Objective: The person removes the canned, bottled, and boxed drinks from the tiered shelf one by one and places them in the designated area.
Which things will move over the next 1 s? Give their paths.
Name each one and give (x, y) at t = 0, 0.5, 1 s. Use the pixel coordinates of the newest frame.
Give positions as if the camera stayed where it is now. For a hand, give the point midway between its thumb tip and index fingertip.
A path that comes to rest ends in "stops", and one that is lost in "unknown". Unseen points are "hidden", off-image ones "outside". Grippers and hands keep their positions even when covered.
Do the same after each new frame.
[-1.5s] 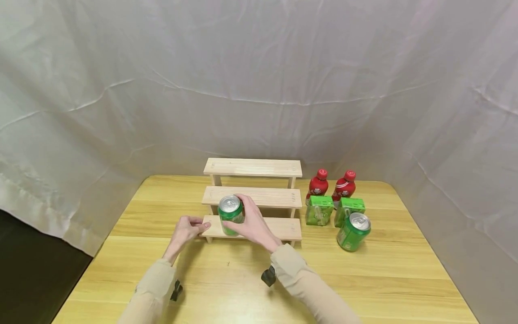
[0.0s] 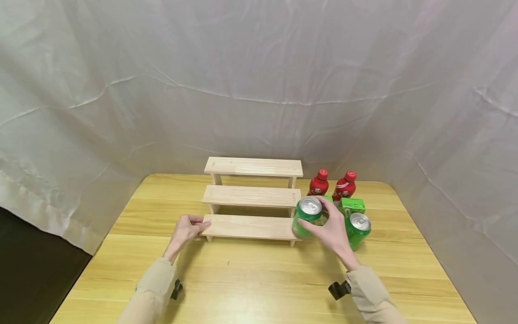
green soda can: (307, 217) (320, 222) (321, 228)
right hand: (308, 210) (322, 215) (323, 220)

